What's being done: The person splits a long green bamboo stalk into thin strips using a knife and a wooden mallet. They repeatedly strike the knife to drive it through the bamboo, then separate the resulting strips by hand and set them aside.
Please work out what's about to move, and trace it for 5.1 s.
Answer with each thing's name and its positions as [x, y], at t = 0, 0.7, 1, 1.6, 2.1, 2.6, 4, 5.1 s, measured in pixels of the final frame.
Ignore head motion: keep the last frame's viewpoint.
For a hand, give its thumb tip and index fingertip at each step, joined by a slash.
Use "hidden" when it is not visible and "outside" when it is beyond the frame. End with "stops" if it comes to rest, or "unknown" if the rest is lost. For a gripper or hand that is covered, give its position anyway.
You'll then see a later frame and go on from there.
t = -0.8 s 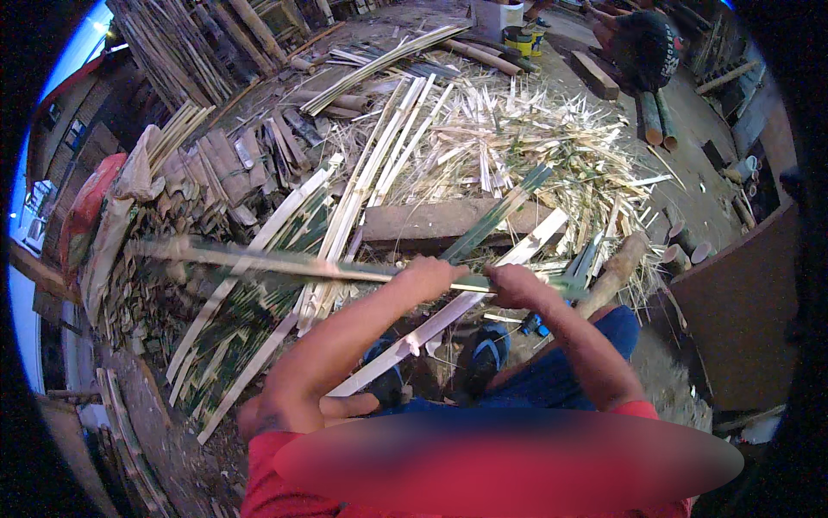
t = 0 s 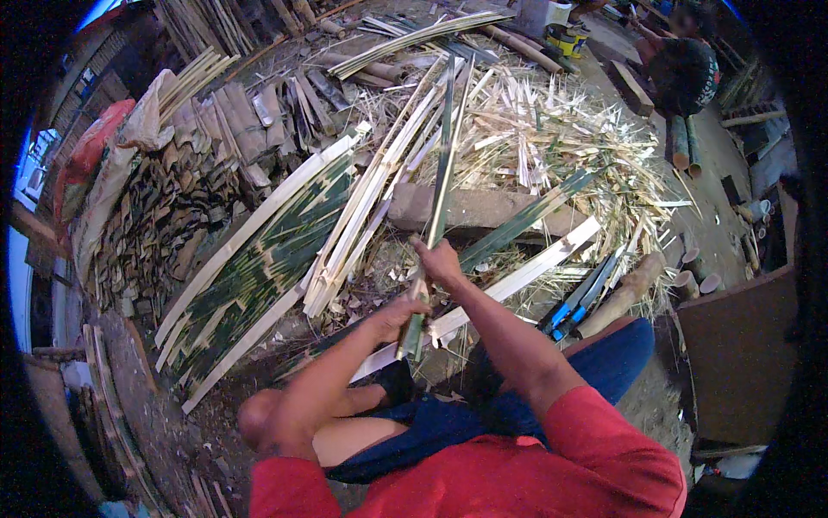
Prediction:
split green bamboo strips: [440, 207] [412, 170] [412, 170] hidden hidden hidden hidden hidden
green bamboo slat: [485, 246] [474, 253] [486, 257] [486, 232] [464, 259] [473, 254] [402, 195] hidden
pale bamboo slat with green back: [498, 290] [498, 290] [498, 290] [498, 290] [498, 290] [498, 290] [498, 290] [479, 266]
left hand: [426, 310]/[428, 306] [432, 283]/[424, 265] [460, 271]/[454, 264] [448, 210]/[423, 216] [436, 189]/[409, 199] [427, 294]/[426, 260] [368, 279]/[365, 275] [430, 207]/[410, 201]
right hand: [412, 244]/[433, 252] [468, 260]/[467, 268] [506, 244]/[495, 250] [499, 212]/[482, 224] [465, 237]/[455, 255] [460, 255]/[450, 265] [456, 240]/[460, 247] [504, 231]/[487, 251]

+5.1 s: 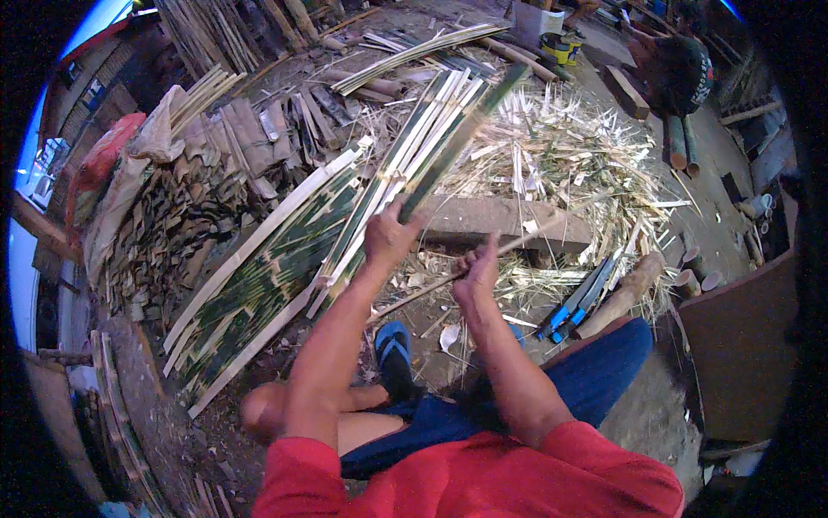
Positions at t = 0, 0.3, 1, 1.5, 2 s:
pale bamboo slat with green back: [472, 268] [461, 310] [480, 250] [334, 204] [439, 199]
left hand: [424, 213]/[407, 209] [377, 159]/[368, 163] [442, 292]/[444, 261] [435, 265]/[448, 252] [431, 298]/[429, 291]
right hand: [497, 235]/[482, 255] [503, 267]/[488, 283] [481, 264]/[491, 266] [455, 306]/[463, 285] [417, 227]/[424, 229]

